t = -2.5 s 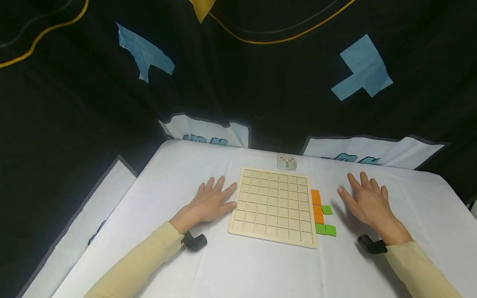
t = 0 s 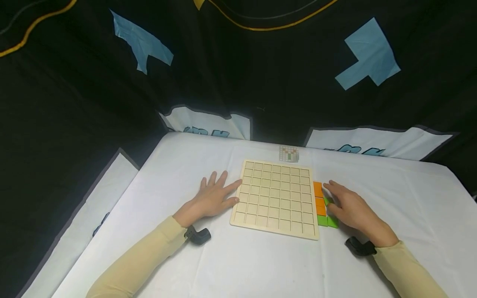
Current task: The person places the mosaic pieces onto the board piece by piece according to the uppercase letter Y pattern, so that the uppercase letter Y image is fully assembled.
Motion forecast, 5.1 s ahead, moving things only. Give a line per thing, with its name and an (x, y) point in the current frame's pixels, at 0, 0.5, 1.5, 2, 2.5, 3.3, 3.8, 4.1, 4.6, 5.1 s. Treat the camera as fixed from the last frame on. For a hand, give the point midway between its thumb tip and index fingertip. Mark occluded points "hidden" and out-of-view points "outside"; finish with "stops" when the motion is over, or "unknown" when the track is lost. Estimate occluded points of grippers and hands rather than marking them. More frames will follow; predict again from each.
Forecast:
green square mosaic tile: (327, 202) (327, 202) (330, 202) (330, 202) (330, 201) (307, 193) (292, 195) (283, 196) (277, 202) (273, 208)
right hand: (320, 194) (317, 201) (320, 203) (321, 203) (321, 201) (299, 192) (284, 195) (276, 198) (269, 202) (265, 208)

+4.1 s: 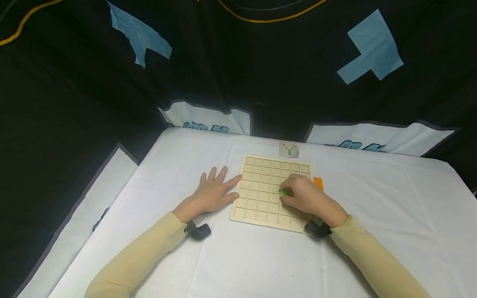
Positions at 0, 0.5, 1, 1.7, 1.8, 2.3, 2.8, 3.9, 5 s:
green square mosaic tile: (283, 192) (277, 198) (273, 204) stops
right hand: (276, 194) (269, 198) (265, 204) (265, 205) (266, 205) (266, 206) (266, 206) (274, 200) (322, 204)

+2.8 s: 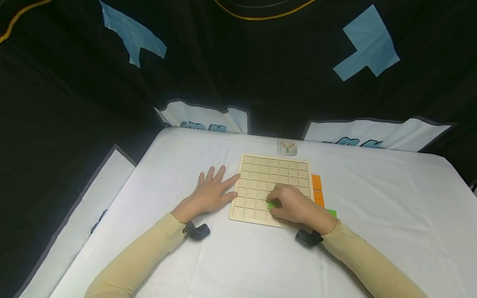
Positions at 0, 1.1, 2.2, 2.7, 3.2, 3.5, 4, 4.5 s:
right hand: (264, 204) (272, 199) (320, 202) (322, 208) (319, 213) stops

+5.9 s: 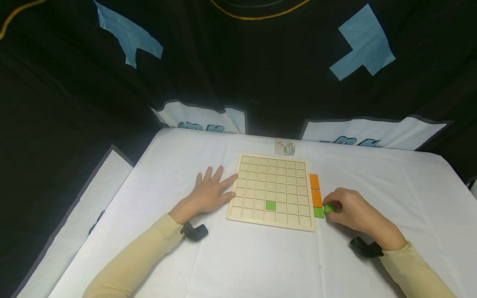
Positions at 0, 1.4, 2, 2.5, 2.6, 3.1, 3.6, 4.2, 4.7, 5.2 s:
green square mosaic tile: (329, 209) (299, 194) (282, 192) (273, 193) stops
right hand: (319, 209) (291, 194) (273, 193) (267, 195) (266, 195) stops

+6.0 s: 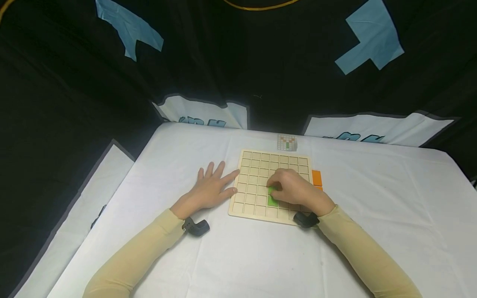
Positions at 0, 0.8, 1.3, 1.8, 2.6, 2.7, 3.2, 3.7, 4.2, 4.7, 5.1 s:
right hand: (265, 189) (290, 185) (309, 194) (314, 203) (312, 210) stops

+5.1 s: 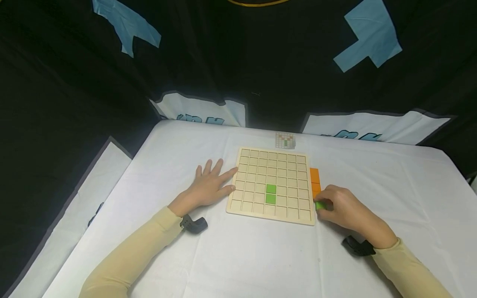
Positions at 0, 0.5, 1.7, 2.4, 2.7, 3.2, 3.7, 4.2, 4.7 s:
green square mosaic tile: (320, 205) (316, 198) (292, 182) (278, 176) (273, 176) (270, 180) stops
right hand: (310, 206) (306, 199) (284, 181) (269, 175) (265, 176) stops

